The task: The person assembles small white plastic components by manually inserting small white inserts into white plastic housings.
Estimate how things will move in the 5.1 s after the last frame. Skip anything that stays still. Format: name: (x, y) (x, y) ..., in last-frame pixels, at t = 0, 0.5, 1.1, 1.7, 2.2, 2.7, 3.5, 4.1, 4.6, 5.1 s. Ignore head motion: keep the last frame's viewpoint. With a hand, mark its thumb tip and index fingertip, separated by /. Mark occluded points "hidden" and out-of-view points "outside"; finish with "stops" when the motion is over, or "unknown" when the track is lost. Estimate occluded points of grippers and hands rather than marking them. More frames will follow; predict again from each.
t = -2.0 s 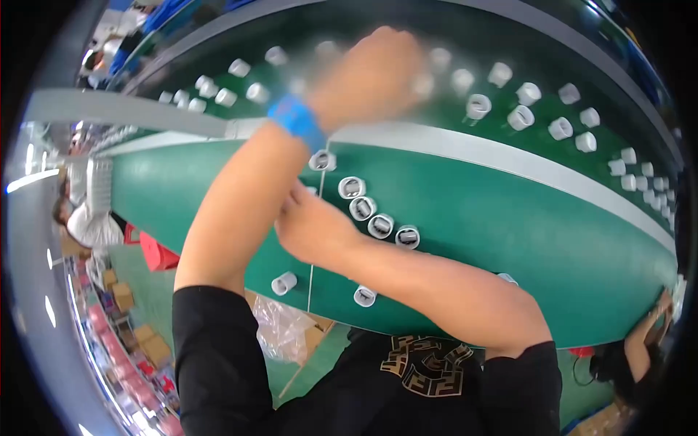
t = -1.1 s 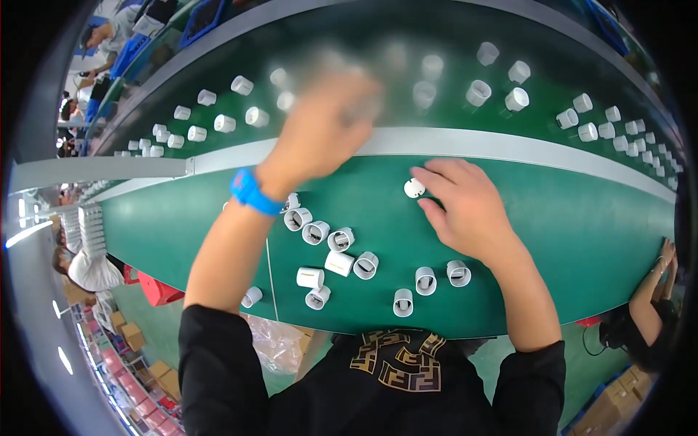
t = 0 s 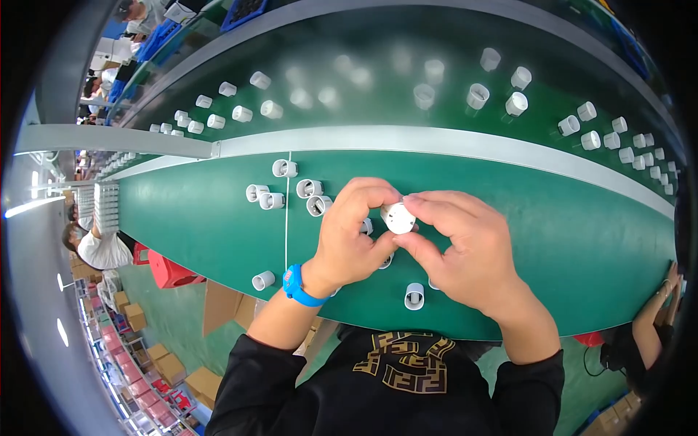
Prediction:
clear bag of cream-white inserts: hidden hidden hidden hidden hidden hidden (321, 290) (300, 304) (284, 316) (187, 344)
empty clear plastic bag: (267, 324) (267, 324) (267, 324) (267, 324) (267, 324) (267, 324) (268, 332) (286, 336) stops
white plastic housing: (395, 216) (412, 229) (434, 224) (449, 223) (381, 102) hidden hidden hidden hidden hidden
small white round insert: (401, 218) (417, 231) (435, 226) (449, 224) (382, 101) hidden hidden hidden hidden hidden
white plastic housing: hidden hidden hidden hidden hidden hidden hidden hidden (486, 102) (363, 175)
left hand: (397, 227)/(397, 197) (417, 235)/(416, 211) (433, 233)/(439, 206) (447, 233)/(451, 207) (394, 112)/(389, 93) (278, 288)/(273, 288) (270, 274)/(268, 274) (353, 276)/(356, 273) (270, 339)/(273, 342) (149, 405)/(143, 394)
right hand: (404, 240)/(409, 208) (428, 233)/(429, 219) (450, 218)/(451, 216) (461, 214)/(467, 215) (468, 166)/(474, 154) (537, 161)/(537, 159) (547, 147)/(560, 151) (524, 185)/(533, 184) (481, 110)/(485, 87) (337, 271)/(306, 217)

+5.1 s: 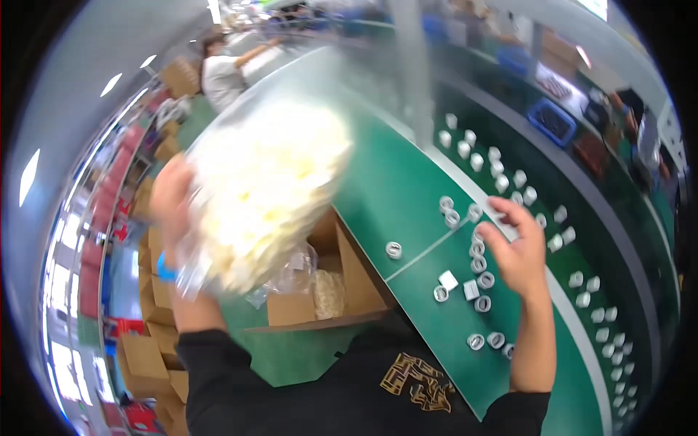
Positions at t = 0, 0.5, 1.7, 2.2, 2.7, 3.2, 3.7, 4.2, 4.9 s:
clear bag of cream-white inserts: (267, 191) (359, 121) (399, 194) (389, 179) stops
white plastic housing: hidden hidden hidden hidden hidden hidden hidden (554, 310) (550, 328)
left hand: (187, 173)/(194, 164) (300, 61)/(302, 84) (416, 192)/(410, 198) (397, 153)/(395, 153) (433, 217)/(438, 190) (441, 208)/(451, 180) (434, 209)/(447, 188) (441, 193)/(444, 187) (457, 262)/(463, 248)
right hand: (479, 231)/(486, 200) (392, 146)/(434, 101) (426, 204)/(422, 210) (454, 222)/(460, 231) (518, 215)/(523, 204) (516, 279)/(518, 261) (488, 187)/(490, 183) (548, 316)/(557, 303) (556, 263)/(562, 249)

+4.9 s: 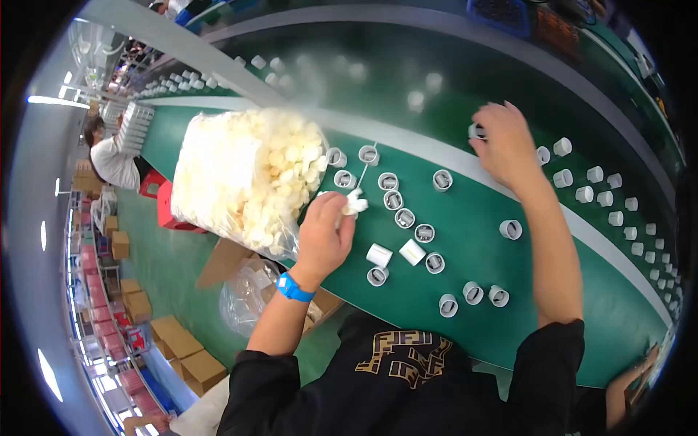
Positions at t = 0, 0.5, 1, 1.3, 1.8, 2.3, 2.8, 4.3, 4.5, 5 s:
white plastic housing: (510, 229) (510, 229) (510, 229) (510, 229) (510, 229) (510, 229) (510, 229) (535, 259) (521, 279) (500, 273)
white plastic housing: (478, 132) (543, 254) (546, 257) (540, 241) stops
small white round insert: hidden hidden hidden (494, 248) (539, 259) (551, 271) (555, 289) (564, 299) (539, 288) (511, 279)
handful of white inserts: (353, 203) (364, 210) (377, 216) (355, 227) stops
handful of white inserts: hidden hidden hidden hidden hidden hidden (304, 148) (587, 298) stops
left hand: (348, 213)/(342, 196) (368, 227)/(373, 209) (370, 227)/(381, 222) (472, 263)/(488, 252) (308, 181)/(293, 155) (305, 138)/(288, 115) (297, 151)/(292, 135) (533, 273)/(559, 257) (522, 293)/(545, 268) (500, 285)/(520, 263)
right hand: (483, 142)/(482, 121) (537, 262)/(549, 241) (540, 268)/(552, 252) (488, 265)/(492, 238) (535, 269)/(541, 244) (545, 280)/(556, 258) (546, 297)/(562, 276) (548, 308)/(574, 294) (521, 301)/(552, 281) (504, 296)/(527, 278)

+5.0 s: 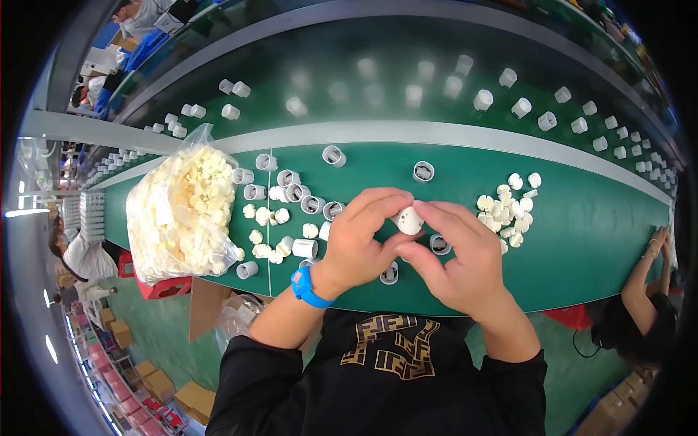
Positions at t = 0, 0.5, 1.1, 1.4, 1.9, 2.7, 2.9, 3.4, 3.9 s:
white plastic housing: (407, 220) (402, 219) (245, 112) hidden hidden hidden hidden hidden hidden
white plastic housing: hidden hidden hidden hidden (301, 108) (395, 216) (393, 222) (403, 232) (263, 101)
small white round insert: hidden hidden hidden hidden (475, 185) (401, 218) (397, 223) (406, 233) (265, 100)
left hand: (410, 232)/(411, 201) (394, 224)/(399, 196) (250, 115)/(240, 100) (310, 102)/(313, 79) (304, 116)/(301, 88) (405, 232)/(395, 189) (404, 236)/(397, 196) (404, 239)/(405, 204) (274, 106)/(265, 91)
right hand: (408, 241)/(420, 214) (408, 215)/(415, 207) (478, 223)/(475, 207) (477, 218)/(478, 214) (485, 189)/(478, 177) (402, 240)/(402, 200) (397, 244)/(398, 205) (414, 232)/(413, 215) (491, 214)/(491, 199)

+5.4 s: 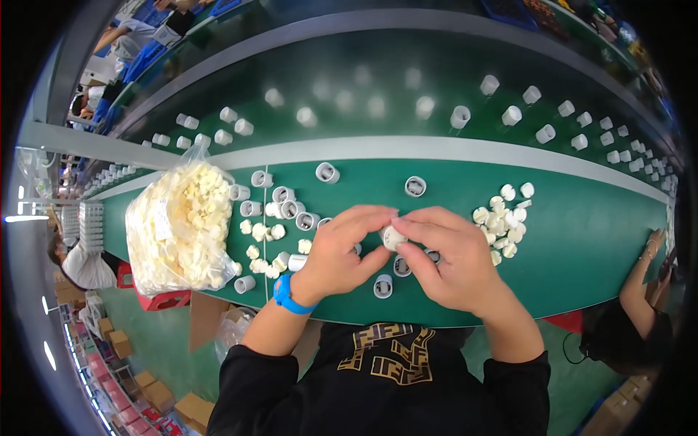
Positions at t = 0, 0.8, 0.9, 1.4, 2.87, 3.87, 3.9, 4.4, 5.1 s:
white plastic housing: (414, 186) (414, 186) (414, 186) (414, 186) (414, 186) (427, 206) (427, 208) (443, 230) (456, 240)
white plastic housing: (392, 237) (440, 226) (450, 224) (459, 225) hidden hidden hidden hidden hidden
small white round insert: (396, 238) (443, 227) (453, 226) (459, 227) hidden hidden hidden hidden hidden
small white round insert: hidden hidden hidden hidden (474, 185) (489, 196) (485, 196) (454, 232) (458, 242)
left hand: (389, 248)/(395, 218) (429, 235)/(447, 209) (436, 234)/(454, 207) (444, 240)/(464, 208) (445, 115)/(453, 98) (423, 220)/(434, 185) (425, 223)/(435, 187) (435, 246)/(449, 213) (441, 253)/(461, 224)
right hand: (402, 248)/(401, 227) (443, 221)/(451, 212) (451, 221)/(460, 213) (454, 250)/(462, 222) (480, 201)/(473, 191) (492, 210)/(486, 186) (490, 213)/(486, 187) (461, 251)/(458, 223) (464, 241)/(465, 230)

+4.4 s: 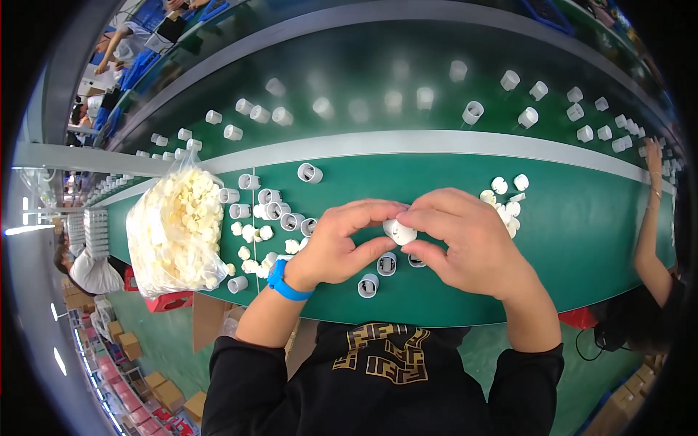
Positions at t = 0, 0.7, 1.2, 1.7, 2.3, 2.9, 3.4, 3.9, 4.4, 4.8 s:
white plastic housing: (396, 228) (417, 237) (440, 225) (427, 90) (394, 92) (338, 99) stops
small white round insert: (404, 231) (414, 240) (428, 226) (421, 90) hidden hidden hidden hidden hidden hidden
white plastic housing: (472, 112) (472, 112) (472, 112) (472, 112) (460, 103) (412, 150) (407, 168) (403, 174) (401, 182) (396, 189)
small white round insert: hidden hidden hidden hidden hidden (472, 171) (459, 178) (456, 180) stops
left hand: (390, 244)/(403, 210) (399, 251)/(418, 222) (422, 242)/(431, 209) (418, 101)/(416, 77) (432, 118)/(440, 96) (386, 176)/(389, 139) (398, 194)/(404, 157) (397, 197)/(402, 160) (400, 202)/(404, 165) (398, 208)/(403, 171)
right hand: (414, 249)/(405, 222) (419, 239)/(421, 228) (429, 225)/(436, 218) (491, 201)/(491, 185) (485, 179)/(488, 176) (486, 175)/(473, 162) (475, 186)/(466, 162) (454, 186)/(456, 181) (459, 195)/(456, 171) (462, 198)/(455, 170)

